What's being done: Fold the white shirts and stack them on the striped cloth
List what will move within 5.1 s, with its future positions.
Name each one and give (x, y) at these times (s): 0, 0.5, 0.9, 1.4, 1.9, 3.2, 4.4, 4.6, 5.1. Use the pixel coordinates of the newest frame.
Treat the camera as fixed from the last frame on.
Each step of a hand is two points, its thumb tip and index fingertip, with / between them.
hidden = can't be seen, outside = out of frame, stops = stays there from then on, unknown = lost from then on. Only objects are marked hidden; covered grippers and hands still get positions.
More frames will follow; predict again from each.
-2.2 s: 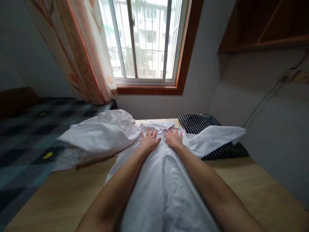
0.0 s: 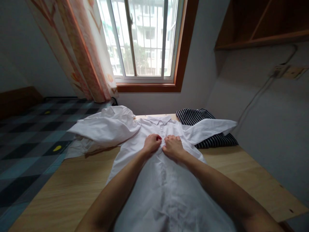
left hand: (160, 140)/(162, 140) (161, 142)/(162, 143) (162, 140)/(162, 141) (161, 138)/(162, 140) (164, 139)/(162, 141) (164, 139)/(163, 142) (161, 141)/(161, 138) (161, 146)/(161, 143) (138, 125)/(134, 122)
right hand: (164, 146)/(165, 143) (167, 139)/(166, 140) (166, 137)/(165, 137) (164, 139)/(164, 137) (164, 140)/(163, 137) (164, 140)/(164, 141) (176, 156)/(172, 149) (178, 155)/(174, 154) (173, 122)/(174, 118)

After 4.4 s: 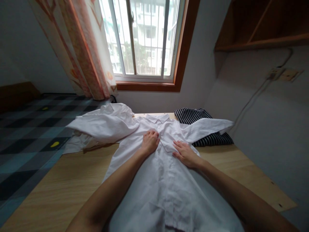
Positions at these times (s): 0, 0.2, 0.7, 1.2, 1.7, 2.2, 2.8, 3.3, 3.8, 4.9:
white button-up shirt: (163, 153) (163, 154) (159, 150) (159, 143) (161, 141) (165, 147) (163, 148) (163, 147) (166, 147) (166, 147)
left hand: (159, 139)/(159, 137) (159, 144)/(159, 141) (137, 123)/(132, 120) (127, 112)/(127, 112) (156, 153)/(151, 149) (160, 174)/(156, 180) (154, 148)/(155, 148) (158, 144)/(159, 143) (164, 148)/(165, 149) (164, 148)/(163, 151)
right hand: (173, 154)/(170, 147) (175, 152)/(171, 151) (171, 121)/(172, 117) (175, 107)/(175, 107) (168, 141)/(167, 138) (172, 170)/(173, 172) (164, 156)/(165, 154) (166, 145)/(165, 146) (168, 145)/(167, 143) (168, 145)/(167, 143)

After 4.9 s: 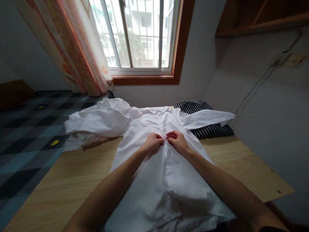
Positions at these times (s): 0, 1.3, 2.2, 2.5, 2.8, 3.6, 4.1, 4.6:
left hand: (163, 141)/(163, 145) (162, 140)/(163, 144) (152, 136)/(150, 129) (153, 135)/(149, 126) (156, 129)/(151, 121) (152, 130)/(149, 128) (175, 199)/(178, 182) unknown
right hand: (168, 139)/(166, 136) (165, 140)/(168, 137) (193, 122)/(193, 120) (198, 110)/(198, 110) (201, 100)/(200, 101) (180, 197)/(173, 175) (189, 178)/(181, 172) (202, 185)/(199, 189)

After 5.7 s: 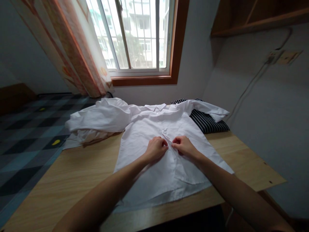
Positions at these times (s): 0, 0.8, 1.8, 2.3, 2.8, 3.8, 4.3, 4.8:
left hand: (166, 147)/(167, 147) (165, 144)/(166, 148) (166, 144)/(166, 149) (167, 145)/(166, 144) (165, 143)/(166, 143) (163, 147)/(167, 144) (169, 158)/(169, 143) (168, 185)/(167, 154)
right hand: (172, 145)/(172, 147) (171, 145)/(167, 144) (168, 146)/(168, 146) (169, 146)/(169, 148) (168, 144)/(168, 147) (167, 144)/(170, 146) (177, 146)/(176, 136) (185, 173)/(180, 156)

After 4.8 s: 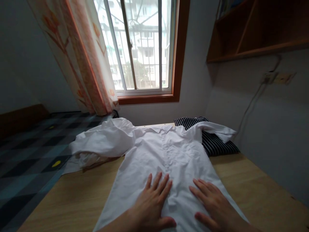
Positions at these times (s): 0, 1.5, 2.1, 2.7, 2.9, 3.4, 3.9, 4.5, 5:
white button-up shirt: (167, 161) hidden (170, 163) (170, 166) (171, 167) (169, 165) stops

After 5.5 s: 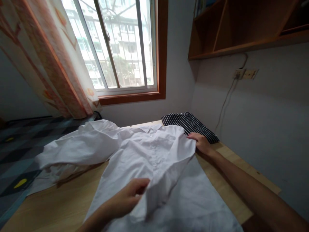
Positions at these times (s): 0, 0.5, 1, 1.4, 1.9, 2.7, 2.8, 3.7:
white button-up shirt: (155, 164) (156, 164) (155, 162) (155, 161) (155, 160) (153, 158) (153, 157) (154, 155)
left hand: (152, 196)/(155, 195) (179, 218)/(178, 196) (148, 200)/(149, 187) (142, 205)/(150, 179) unknown
right hand: (193, 140)/(186, 138) (186, 130)/(180, 131) (167, 130)/(164, 125) (179, 125)/(173, 122) (175, 119)/(173, 119) (191, 138)/(188, 131) (191, 137)/(188, 133) (194, 131)/(192, 133)

